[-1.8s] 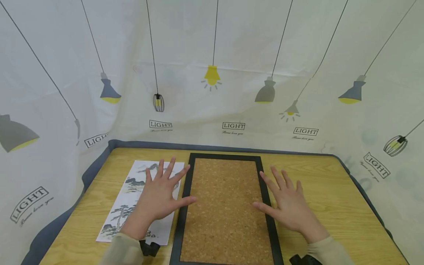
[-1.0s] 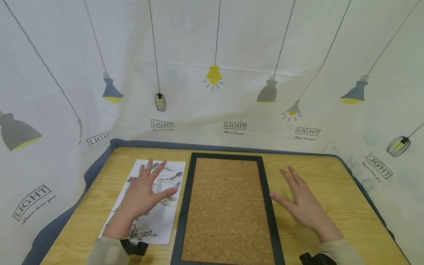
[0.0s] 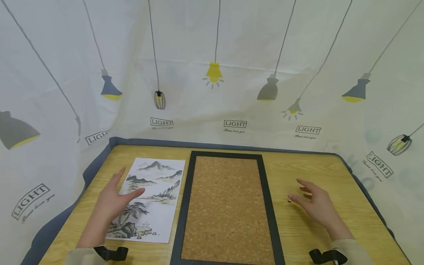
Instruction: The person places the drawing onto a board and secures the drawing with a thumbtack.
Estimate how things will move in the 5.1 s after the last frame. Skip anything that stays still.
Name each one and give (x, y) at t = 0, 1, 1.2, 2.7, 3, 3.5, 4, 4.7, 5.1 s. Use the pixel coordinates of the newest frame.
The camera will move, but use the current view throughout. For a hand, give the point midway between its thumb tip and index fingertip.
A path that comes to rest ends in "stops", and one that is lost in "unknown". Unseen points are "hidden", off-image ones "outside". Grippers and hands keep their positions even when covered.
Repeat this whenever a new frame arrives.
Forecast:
landscape drawing on white paper: (148, 194) (149, 195) (146, 193) (146, 190) (142, 186) (141, 181) (141, 175) (161, 172) (176, 176)
small metal thumbtack: (290, 201) (290, 201) (290, 201) (289, 199) (289, 198) (292, 195) (291, 195) (291, 191) (289, 184)
left hand: (139, 175) (125, 193) (127, 195) (119, 191) (116, 189) (115, 185) (115, 181) (135, 178) (149, 180)
right hand: (289, 183) (285, 195) (285, 196) (287, 195) (287, 194) (289, 192) (289, 192) (289, 188) (287, 181)

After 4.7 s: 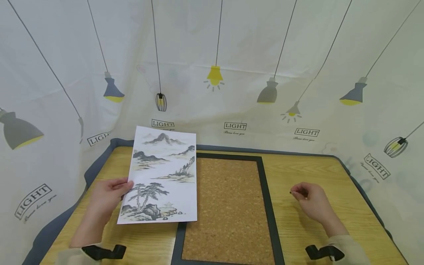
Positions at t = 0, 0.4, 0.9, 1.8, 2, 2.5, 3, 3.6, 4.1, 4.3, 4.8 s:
landscape drawing on white paper: (162, 173) (176, 177) (196, 183) (218, 193) (222, 194) (227, 198) stops
small metal thumbtack: (290, 192) (288, 185) (283, 179) (272, 171) (269, 169) (258, 163) (245, 165) (237, 166) (235, 165) stops
left hand: (136, 179) (150, 181) (169, 184) (191, 192) (194, 193) (201, 196) (202, 198) stops
right hand: (288, 189) (287, 183) (282, 177) (270, 169) (269, 167) (257, 163) (245, 164) (237, 165) (235, 166) stops

